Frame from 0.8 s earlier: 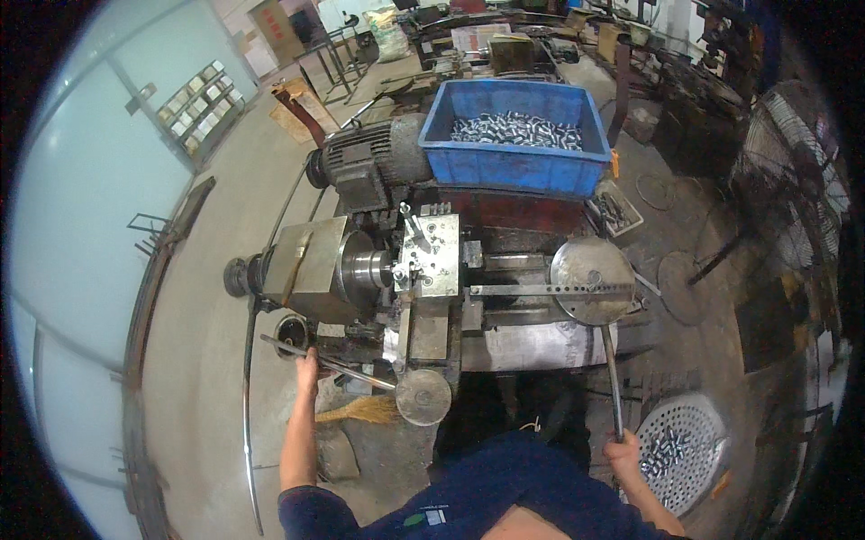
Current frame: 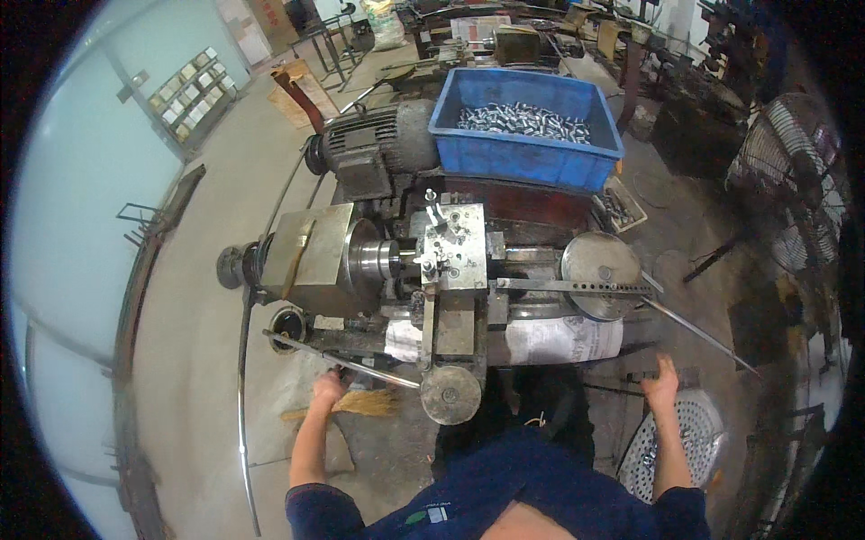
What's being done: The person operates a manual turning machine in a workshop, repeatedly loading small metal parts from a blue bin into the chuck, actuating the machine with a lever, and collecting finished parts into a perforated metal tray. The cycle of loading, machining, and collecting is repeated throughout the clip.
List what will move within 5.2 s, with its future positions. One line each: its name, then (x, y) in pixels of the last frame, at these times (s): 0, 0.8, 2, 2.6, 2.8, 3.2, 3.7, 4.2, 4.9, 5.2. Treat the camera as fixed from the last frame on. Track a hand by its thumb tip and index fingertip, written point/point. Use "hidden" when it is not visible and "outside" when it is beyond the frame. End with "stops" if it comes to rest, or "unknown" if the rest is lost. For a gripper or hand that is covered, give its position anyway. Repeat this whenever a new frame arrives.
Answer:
long steel chuck clamping lever: (243, 367) (243, 367) (263, 368) (257, 417) stops
small shiny metal part: hidden hidden hidden hidden hidden hidden (670, 418) (484, 351) (457, 343) (455, 340)
left hand: (352, 373)/(337, 372) (316, 385)/(307, 376) (291, 426)/(277, 431) (331, 383)/(320, 361) (388, 354)/(385, 340) (389, 345)/(386, 340) (399, 351)/(395, 343) (475, 346)/(494, 368) (451, 337)/(466, 345) (458, 340)/(456, 350)
right hand: (649, 380)/(662, 355) (540, 286)/(529, 263) (409, 276)/(411, 265) (558, 219)/(546, 184) (661, 306)/(659, 286) (675, 435)/(676, 435) (667, 419)/(671, 416) (504, 380)/(488, 363) (478, 383)/(459, 358) (473, 376)/(455, 358)

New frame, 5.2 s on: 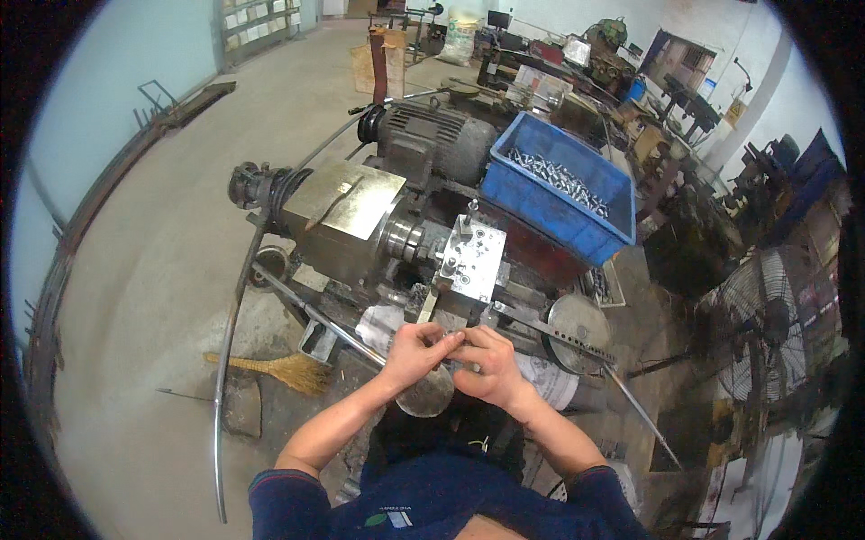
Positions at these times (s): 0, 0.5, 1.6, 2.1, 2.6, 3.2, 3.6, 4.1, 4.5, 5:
steel carriage feed lever on large disc: (642, 416) (642, 416) (642, 416) (641, 411) (576, 430) (584, 428) (655, 401) stops
long steel chuck clamping lever: (226, 340) (238, 297) (205, 293) stops
small shiny metal part: (456, 336) (429, 249) (424, 250) stops
left hand: (456, 338)/(446, 347) (230, 332)/(229, 309) (255, 325)/(247, 312) (292, 336)/(290, 327) (293, 287)/(296, 299) (290, 291)/(290, 305) (282, 302)/(287, 311) (322, 350)/(306, 343) (288, 343)/(281, 333) (190, 353)/(178, 351)
right hand: (461, 374)/(451, 352) (441, 268)/(441, 262) (489, 297)/(486, 278) (628, 407)/(638, 394) (561, 483)/(565, 476) (560, 480)/(567, 473) (611, 404)/(635, 382) (577, 428)/(584, 414) (553, 332)/(554, 310) (420, 265)/(424, 257)

